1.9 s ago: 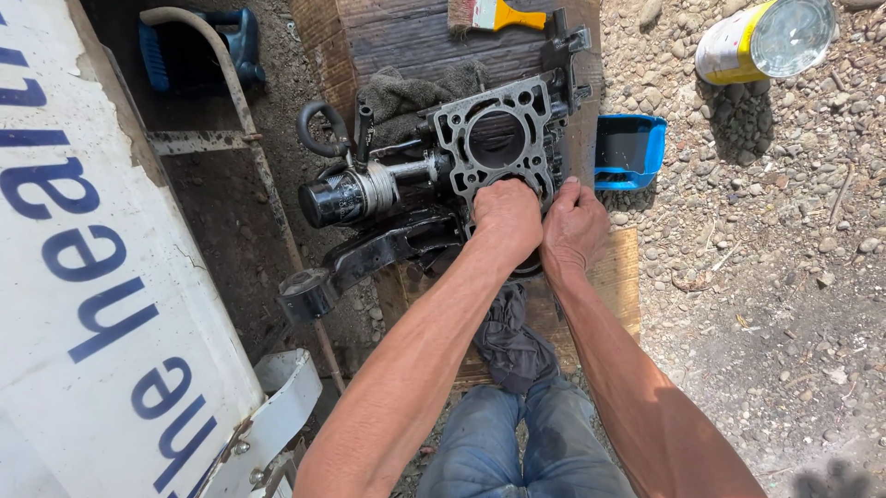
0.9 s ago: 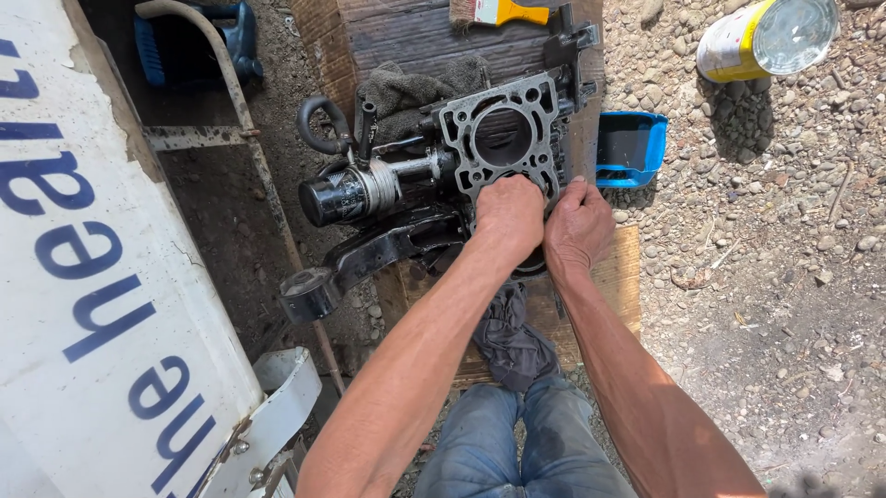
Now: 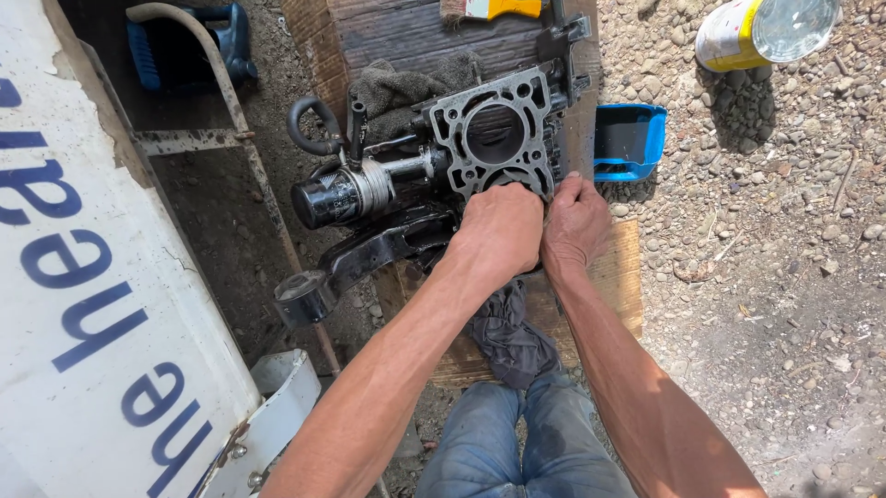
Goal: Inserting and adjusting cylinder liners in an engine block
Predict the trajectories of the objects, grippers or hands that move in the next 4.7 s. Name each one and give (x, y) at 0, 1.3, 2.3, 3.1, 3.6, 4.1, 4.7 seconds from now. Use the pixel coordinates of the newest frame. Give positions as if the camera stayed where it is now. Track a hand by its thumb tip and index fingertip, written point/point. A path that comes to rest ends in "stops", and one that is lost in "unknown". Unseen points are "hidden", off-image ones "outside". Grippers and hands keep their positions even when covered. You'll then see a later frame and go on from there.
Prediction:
left hand: (514, 235)/(515, 236) (512, 219)/(511, 219) (510, 205)/(513, 207) (523, 203)/(521, 213) (528, 220)/(527, 226) (525, 209)/(520, 216) (516, 212)/(518, 214)

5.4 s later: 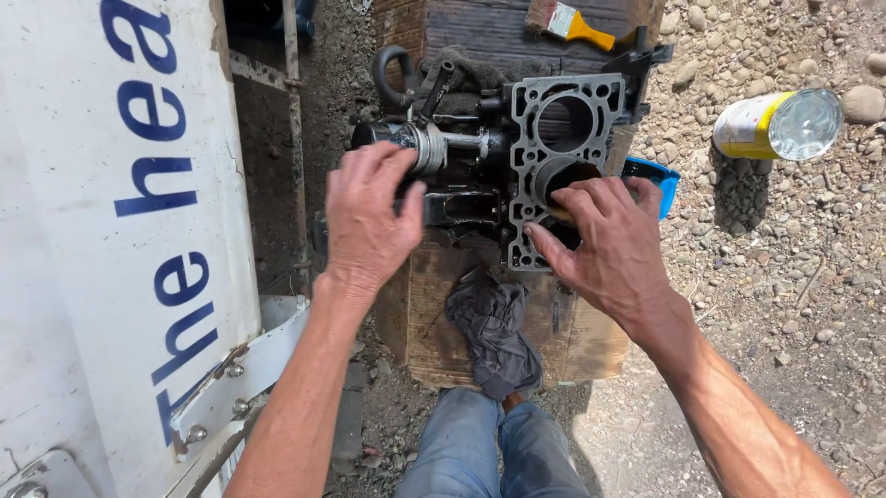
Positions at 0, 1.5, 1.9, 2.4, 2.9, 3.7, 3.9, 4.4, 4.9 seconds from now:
engine block with black mounting arm: (526, 173) (505, 182) (516, 172) stops
left hand: (416, 184)/(415, 158) (341, 198)/(334, 210) (346, 196)/(341, 215) (354, 202)/(346, 207) (360, 197)/(351, 194) stops
right hand: (525, 222)/(553, 192) (518, 182)/(540, 212) (519, 172)/(546, 200) (519, 164)/(541, 195) (530, 167)/(543, 196) (532, 169)/(544, 195) (525, 165)/(539, 197) (530, 173)/(546, 202) (524, 163)/(539, 191)

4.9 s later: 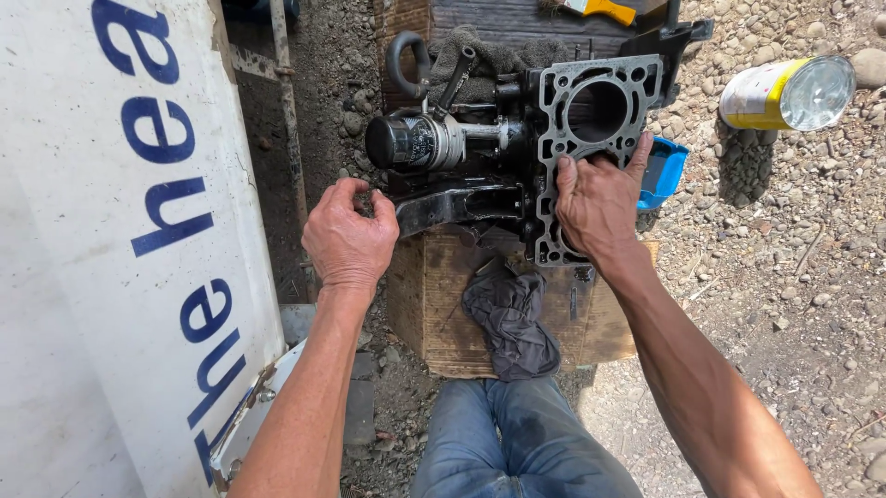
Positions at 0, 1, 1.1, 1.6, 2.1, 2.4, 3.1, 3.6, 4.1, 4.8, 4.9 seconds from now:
small piece of dark sandpaper: hidden (612, 168) (615, 171) (630, 173) hidden hidden hidden (629, 183) (612, 167) (612, 164) (632, 173)
right hand: (562, 154)/(571, 183) (588, 146)/(572, 171) (588, 149)/(574, 177) (593, 159)/(596, 189) (559, 154)/(572, 193) (537, 168)/(572, 192) (559, 158)/(567, 194) (596, 160)/(588, 170) (589, 145)/(572, 176) (588, 142)/(573, 182) (609, 151)/(590, 197)

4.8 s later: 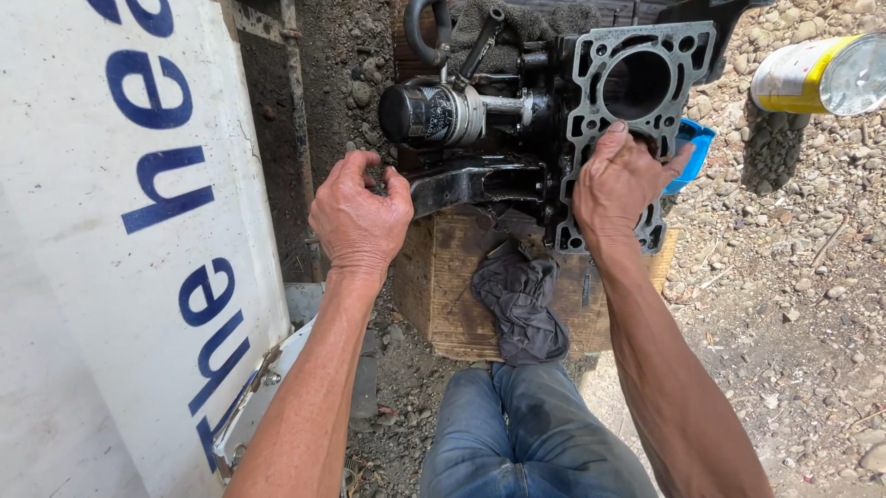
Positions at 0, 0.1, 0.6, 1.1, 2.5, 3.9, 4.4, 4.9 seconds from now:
small piece of dark sandpaper: (644, 142) (666, 153) (659, 154) hidden hidden hidden hidden (695, 127)
right hand: (620, 118)/(599, 162) (643, 128)/(617, 178) (634, 131)/(607, 176) (630, 127)/(607, 177) (555, 225)/(636, 200) (553, 168)/(608, 180) (589, 119)/(582, 150) (838, 92)/(683, 40)

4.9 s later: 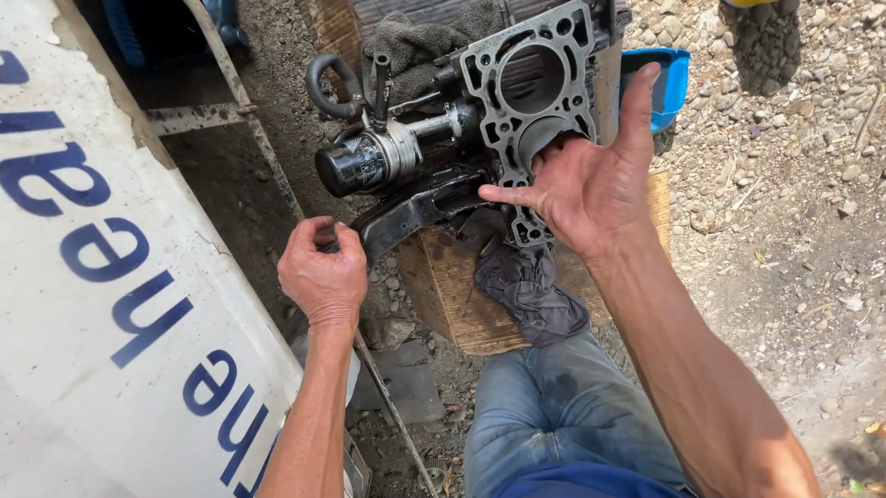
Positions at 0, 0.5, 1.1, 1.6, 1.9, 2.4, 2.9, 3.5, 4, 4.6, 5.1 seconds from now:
right hand: (653, 88)/(540, 55) (630, 81)/(543, 94) (648, 97)/(557, 104) (639, 81)/(593, 105) (621, 79)/(534, 85) (661, 109)/(544, 84) (622, 86)/(569, 112) (650, 93)/(536, 69) (614, 82)/(532, 82) (624, 97)/(570, 126) (617, 86)/(568, 90)

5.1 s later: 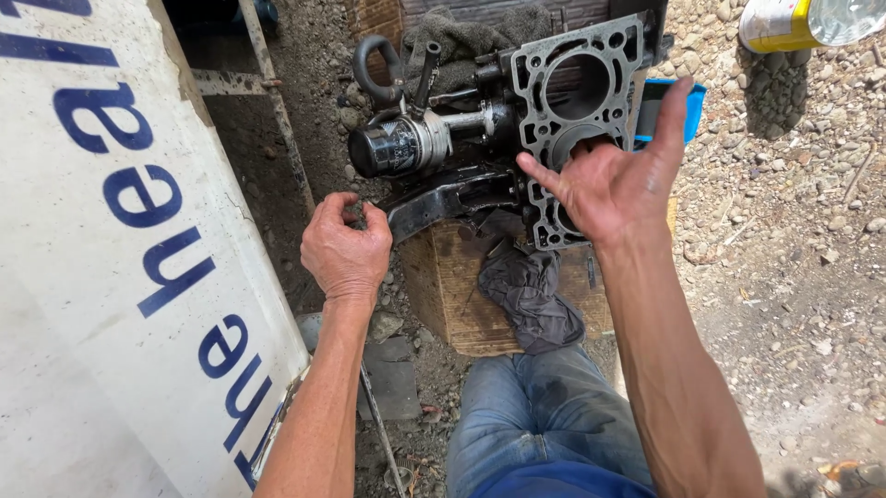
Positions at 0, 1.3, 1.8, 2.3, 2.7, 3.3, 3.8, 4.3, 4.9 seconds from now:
engine block with black mounting arm: (539, 137) (522, 159) (520, 163) (523, 164) (524, 159) (530, 152) (532, 144) (538, 141) (539, 129)
small piece of dark sandpaper: (592, 142) hidden (584, 156) (590, 164) (597, 156) (590, 155) (600, 141) hidden hidden
left hand: (365, 209)/(357, 203) (361, 216)/(351, 217) (357, 216)/(348, 221) (358, 217)/(350, 221) (361, 214)/(349, 214) (363, 212)/(352, 211) (366, 208)/(353, 206) (364, 204)/(356, 207) (365, 202)/(360, 201)
right hand: (685, 93)/(612, 97) (583, 234)/(607, 189) (589, 273)/(591, 199) (643, 250)/(652, 208) (666, 196)/(652, 169) (640, 173)/(644, 176) (583, 252)/(601, 214) (531, 113)/(527, 121) (656, 91)/(601, 71)

